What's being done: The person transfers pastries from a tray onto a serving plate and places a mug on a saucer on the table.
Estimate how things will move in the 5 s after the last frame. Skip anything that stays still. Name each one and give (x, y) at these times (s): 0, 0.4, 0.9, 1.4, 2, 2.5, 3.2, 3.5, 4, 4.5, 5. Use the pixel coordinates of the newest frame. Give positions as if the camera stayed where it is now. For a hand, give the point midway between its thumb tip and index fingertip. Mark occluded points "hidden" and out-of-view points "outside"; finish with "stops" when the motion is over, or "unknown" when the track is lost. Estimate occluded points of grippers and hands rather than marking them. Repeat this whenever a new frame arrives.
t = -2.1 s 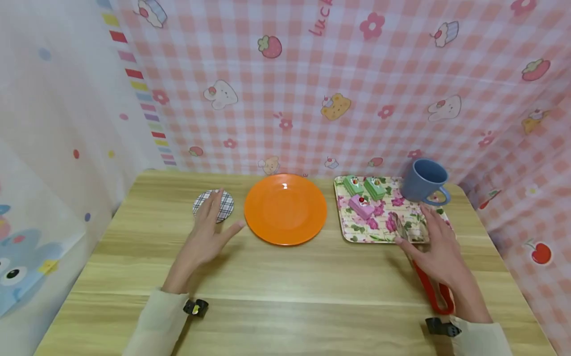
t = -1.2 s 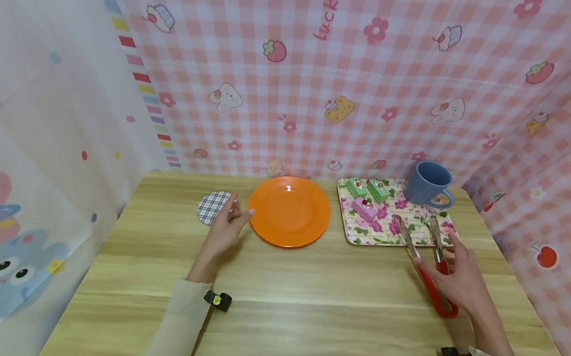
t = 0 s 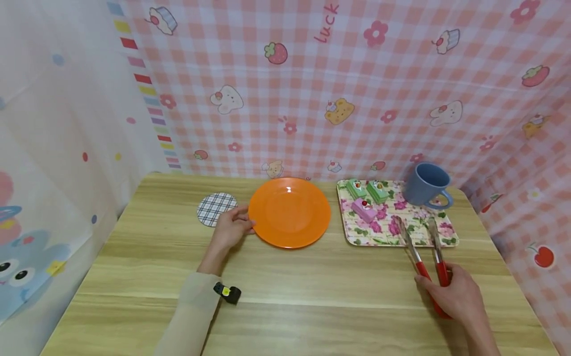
red-handled metal tongs: (430, 265) (436, 262) (436, 259) (428, 251) (412, 243) (402, 241) (392, 235) (392, 235) (391, 235) (387, 233) (375, 227)
pink cake slice: (364, 210) (364, 210) (364, 210) (364, 210) (364, 210) (364, 210) (364, 208) (364, 209) (362, 207) (357, 202) (347, 196)
right hand: (425, 264) (428, 266) (428, 257) (418, 252) (404, 248) (394, 241) (386, 238) (385, 236) (383, 236) (379, 233) (368, 229)

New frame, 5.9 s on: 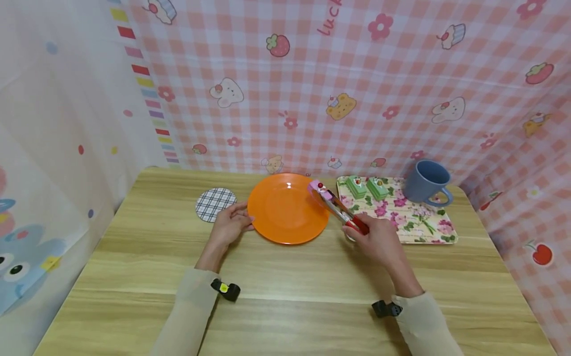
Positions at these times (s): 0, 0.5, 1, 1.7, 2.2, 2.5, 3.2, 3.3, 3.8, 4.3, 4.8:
red-handled metal tongs: (352, 221) (334, 222) (320, 222) (311, 226) (309, 229) (311, 229) (319, 223) (322, 222) (332, 215) (345, 211) (359, 208)
pink cake slice: (321, 190) (303, 193) (288, 194) (278, 202) stops
right hand: (343, 224) (326, 225) (314, 227) (304, 229) (303, 231) (305, 234) (312, 227) (314, 225) (325, 222) (337, 214) (350, 210)

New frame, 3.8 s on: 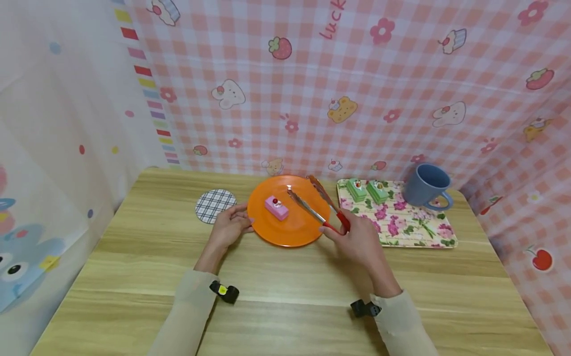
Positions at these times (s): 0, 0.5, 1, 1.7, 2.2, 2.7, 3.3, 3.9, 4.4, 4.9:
red-handled metal tongs: (332, 218) (345, 214) (360, 211) (375, 209) (377, 213) stops
right hand: (325, 225) (337, 217) (350, 213) (365, 211) (368, 212) (370, 214) (370, 216) (371, 216) (371, 214) (366, 213)

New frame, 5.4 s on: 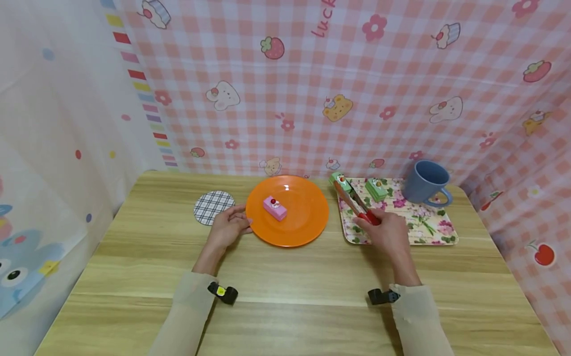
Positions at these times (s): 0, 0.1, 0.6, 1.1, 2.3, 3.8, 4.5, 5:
red-handled metal tongs: (366, 215) (363, 215) (356, 216) (348, 218) (325, 220) (319, 219) (329, 217) (340, 214)
green cake slice: (342, 183) (339, 183) (330, 185) (322, 187) (295, 192) (287, 196) stops
right hand: (356, 213) (355, 213) (348, 214) (342, 216) (318, 218) (312, 219) (321, 221) (332, 216)

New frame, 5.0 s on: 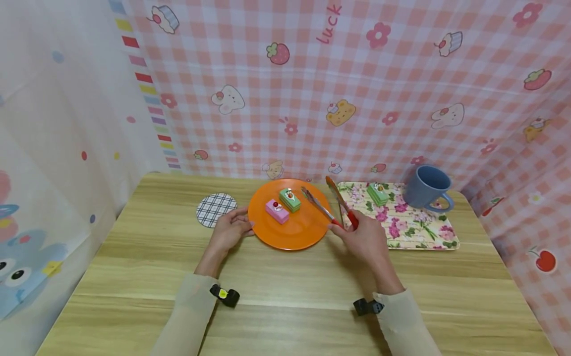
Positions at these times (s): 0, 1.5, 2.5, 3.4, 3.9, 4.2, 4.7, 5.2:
red-handled metal tongs: (343, 218) (382, 213) (397, 218) (397, 221) (397, 221) (397, 221) (394, 219) (385, 219)
green cake slice: (377, 193) (377, 193) (377, 193) (379, 193) (377, 193) (375, 191) (371, 189) (360, 188)
right hand: (334, 220) (371, 216) (388, 218) (390, 219) (389, 219) (389, 219) (384, 217) (376, 216)

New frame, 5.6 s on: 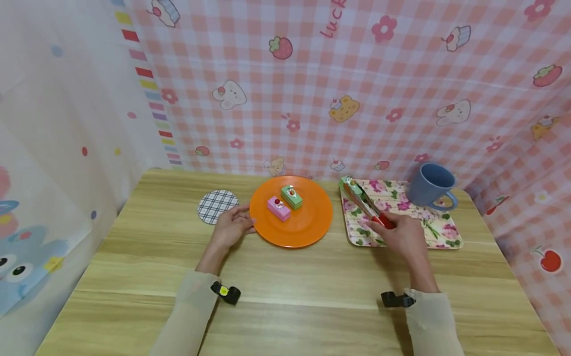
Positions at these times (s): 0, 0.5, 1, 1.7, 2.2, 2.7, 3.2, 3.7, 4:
red-handled metal tongs: (378, 218) (370, 223) (363, 227) (350, 236) (342, 239) (340, 240) (341, 239) (348, 237) (355, 234)
green cake slice: (352, 187) (340, 191) (330, 197) (313, 207) (307, 213) stops
right hand: (370, 215) (361, 221) (355, 224) (341, 235) (333, 238) (332, 240) (334, 238) (340, 243) (344, 237)

